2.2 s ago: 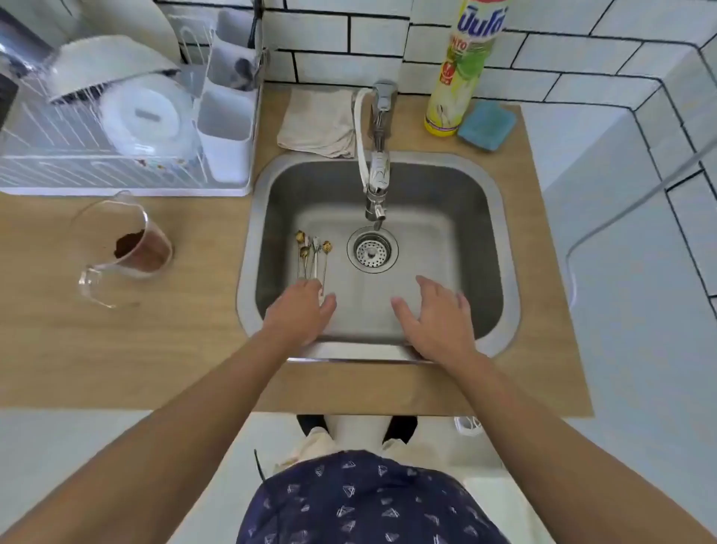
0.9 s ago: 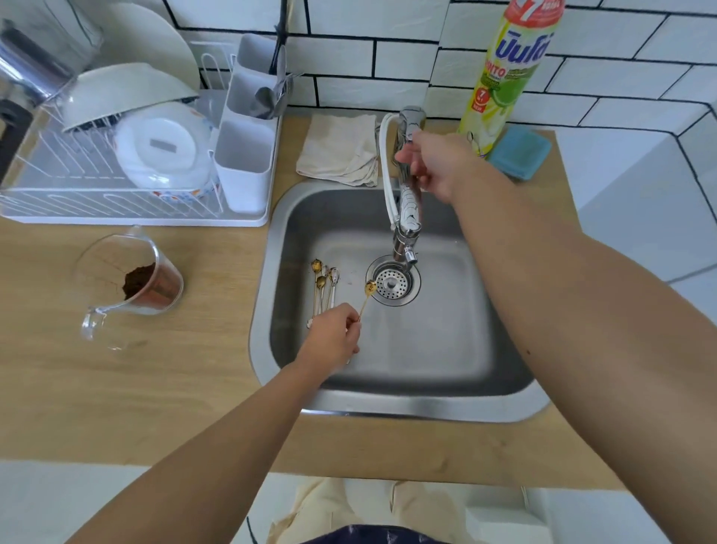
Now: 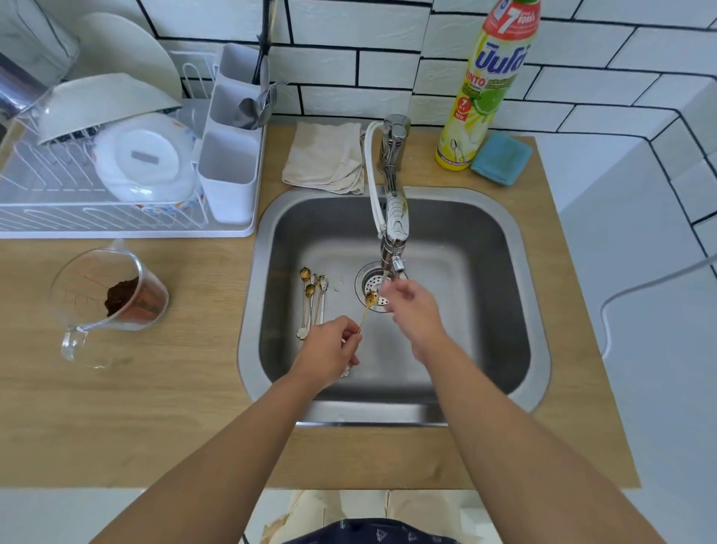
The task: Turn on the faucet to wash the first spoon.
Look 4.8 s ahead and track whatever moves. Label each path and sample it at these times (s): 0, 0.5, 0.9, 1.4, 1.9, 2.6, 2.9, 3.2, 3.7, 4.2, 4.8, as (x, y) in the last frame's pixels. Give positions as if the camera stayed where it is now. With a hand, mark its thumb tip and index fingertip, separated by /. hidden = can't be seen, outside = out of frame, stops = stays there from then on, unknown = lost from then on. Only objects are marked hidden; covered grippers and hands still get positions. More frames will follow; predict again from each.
gold spoon with flower end: (360, 330) (362, 328) (363, 326) (361, 322) (359, 320) (359, 322) (355, 321) (359, 321) (358, 320) (410, 303) (413, 301)
left hand: (358, 333)/(359, 332) (359, 330)/(364, 337) (358, 333)/(361, 343) (356, 331)/(359, 339) (353, 321)/(356, 339) (357, 326)/(353, 340) (355, 325)/(354, 344) (356, 324)/(357, 343) (356, 326)/(358, 344) (383, 288)/(391, 301) (386, 294)/(399, 296)
right hand: (381, 287)/(383, 289) (379, 291)/(371, 293) (375, 292)/(373, 293) (376, 294)/(369, 291) (366, 292)/(370, 294) (367, 298)/(372, 289) (365, 298)/(365, 285) (379, 287)/(371, 291) (370, 289)/(367, 290) (442, 300)/(441, 297) (451, 298)/(448, 296)

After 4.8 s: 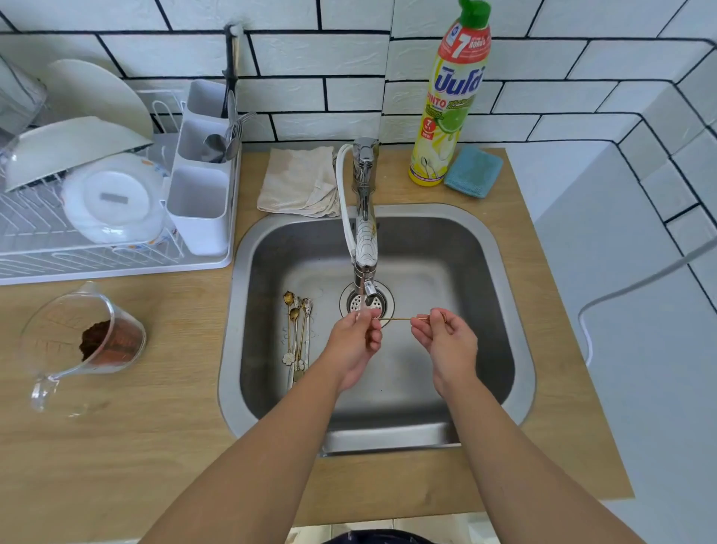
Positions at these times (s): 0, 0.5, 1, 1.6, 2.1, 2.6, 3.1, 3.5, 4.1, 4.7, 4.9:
gold spoon with flower end: (395, 320) (394, 321) (396, 313) (371, 319) (352, 322) (351, 327) (340, 336) (341, 336) (350, 333) (348, 337) (339, 336)
left hand: (368, 314)/(380, 316) (369, 321)/(375, 316) (371, 307)/(378, 312) (346, 314)/(351, 322) (332, 326)/(338, 333) (340, 330)/(340, 332) (323, 348)/(328, 344) (330, 346)/(330, 345) (342, 338)/(348, 360) (340, 340)/(343, 362) (335, 339)/(333, 354)
right hand: (434, 313)/(430, 312) (426, 312)/(422, 304) (433, 305)/(427, 303) (360, 317)/(362, 315) (343, 324)/(345, 321) (363, 308)/(355, 314) (337, 326)/(339, 324) (342, 328)/(340, 332) (364, 307)/(361, 312) (360, 311)/(356, 317) (341, 326)/(336, 334)

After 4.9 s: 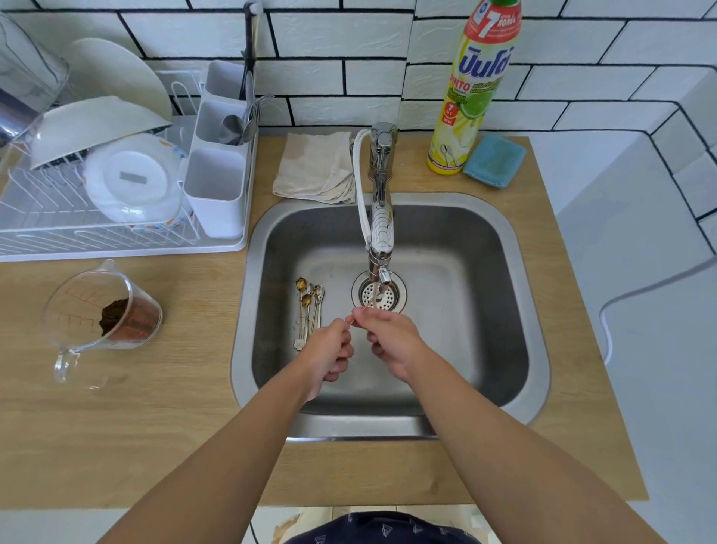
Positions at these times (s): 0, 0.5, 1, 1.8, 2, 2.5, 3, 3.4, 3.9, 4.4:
gold spoon with flower end: (351, 323) (354, 331) (341, 336) (337, 330) (346, 332) (411, 304) (414, 301) (402, 306) (355, 313) (360, 321)
left hand: (347, 326)/(344, 341) (343, 339)/(345, 354) (329, 348)/(330, 368) (334, 327)/(309, 357) (338, 331)/(331, 354) (373, 287)/(387, 303) (377, 293)/(386, 296) (373, 312)/(373, 309) (346, 319)/(348, 322) (353, 331)/(358, 339)
right hand: (353, 314)/(348, 321) (368, 305)/(379, 293) (370, 296)/(361, 302) (367, 298)/(357, 299) (373, 290)/(371, 302) (450, 301)/(441, 296) (443, 293)/(435, 291) (432, 300)/(432, 285) (368, 296)/(366, 297) (370, 300)/(364, 304)

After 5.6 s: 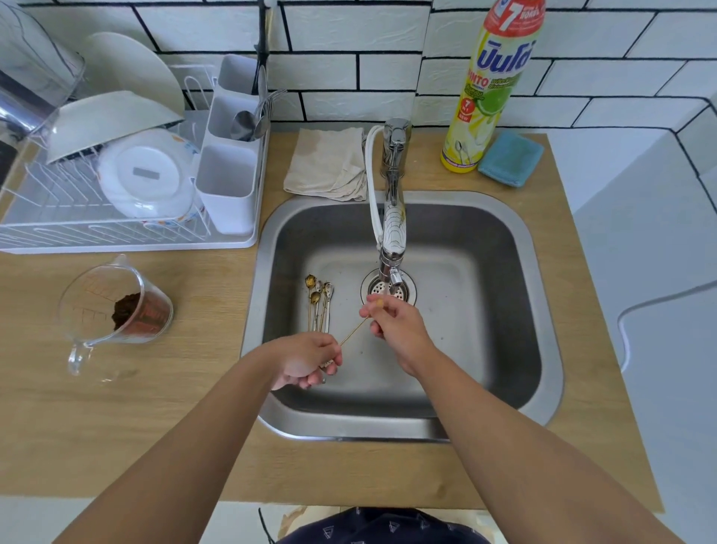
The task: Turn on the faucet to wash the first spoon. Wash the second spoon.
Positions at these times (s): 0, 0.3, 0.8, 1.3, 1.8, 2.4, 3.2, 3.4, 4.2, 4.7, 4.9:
gold spoon with flower end: (350, 335) (345, 332) (344, 329) (414, 299) (425, 301) (341, 306) (426, 315) (440, 315) (433, 324) (407, 317) (408, 306)
long silver spoon: (326, 314) (326, 314) (326, 314) (326, 314) (326, 314) (326, 314) (326, 314) (326, 314) (356, 304) (347, 344) (346, 353)
left hand: (336, 349)/(337, 365) (333, 340)/(332, 357) (330, 336)/(318, 349) (386, 290)/(391, 294) (392, 292)/(403, 295) (307, 306)/(317, 300) (402, 328)/(386, 336) (357, 328)/(345, 333) (349, 310)/(349, 315) (361, 319)/(373, 332) (364, 317)/(376, 329)
right hand: (373, 304)/(365, 303) (379, 304)/(368, 300) (374, 293)/(369, 303) (449, 301)/(445, 293) (458, 296)/(449, 291) (378, 298)/(371, 288) (420, 288)/(400, 291) (420, 293)/(416, 299) (416, 294)/(408, 304) (373, 309)/(384, 297) (376, 295)/(378, 295)

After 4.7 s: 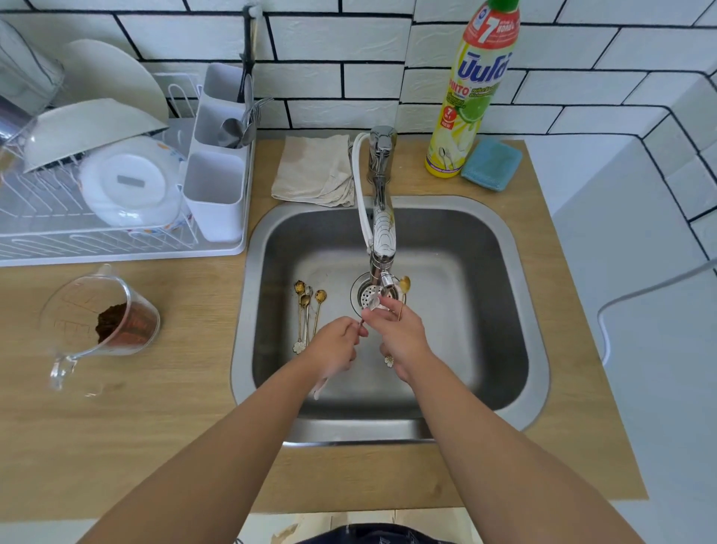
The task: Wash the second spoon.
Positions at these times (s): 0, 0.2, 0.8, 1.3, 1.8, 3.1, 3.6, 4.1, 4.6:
gold spoon with flower end: (398, 320) (398, 308) (394, 314) (393, 312) (393, 317) (399, 311) (448, 310) (503, 307) (390, 323)
long silver spoon: (351, 340) (350, 348) (363, 332) (367, 347) (369, 353) (367, 378) (413, 326) (456, 302) (400, 310)
left hand: (353, 323)/(365, 335) (355, 321)/(368, 332) (357, 320)/(364, 327) (362, 325)/(368, 334) (369, 323)/(372, 323) (367, 330)/(375, 338) (359, 319)/(362, 331) (386, 296)/(400, 301) (342, 313)/(346, 316)
right hand: (363, 312)/(374, 300) (367, 299)/(369, 299) (364, 303)/(372, 309) (375, 295)/(367, 307) (380, 291)/(364, 304) (374, 290)/(379, 310) (429, 287)/(422, 293) (486, 289)/(476, 290) (358, 308)/(362, 310)

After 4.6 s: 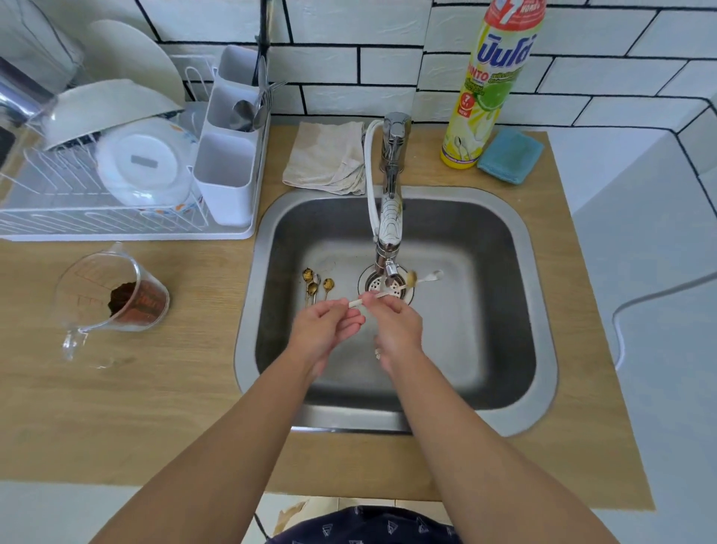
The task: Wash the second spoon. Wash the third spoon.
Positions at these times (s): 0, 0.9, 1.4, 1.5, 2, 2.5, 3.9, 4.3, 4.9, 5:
gold spoon with flower end: (395, 314) (421, 304) (457, 297) (467, 292) (411, 297) (405, 301) (444, 303) (443, 311) (439, 323) (432, 324)
long silver spoon: (387, 292) (374, 294) (417, 284) (432, 277) (356, 314) (352, 317) (433, 301) (435, 313) (429, 329) (421, 332)
gold spoon with flower end: (326, 292) (326, 292) (326, 292) (326, 292) (326, 292) (326, 292) (326, 292) (326, 291) (340, 321) (350, 326)
left hand: (347, 302)/(351, 305) (343, 316)/(341, 310) (385, 282)/(387, 301) (399, 274)/(395, 299) (338, 323)/(344, 344) (337, 323)/(336, 348) (403, 319)/(380, 335) (326, 307)/(320, 297) (351, 308)/(355, 314) (360, 313)/(365, 318)
right hand: (363, 298)/(367, 300) (391, 286)/(393, 284) (426, 277)/(433, 276) (434, 272)/(439, 273) (378, 289)/(384, 282) (380, 286)/(371, 294) (439, 277)/(427, 290) (429, 283)/(421, 292) (414, 300)/(410, 304) (399, 310)/(403, 307)

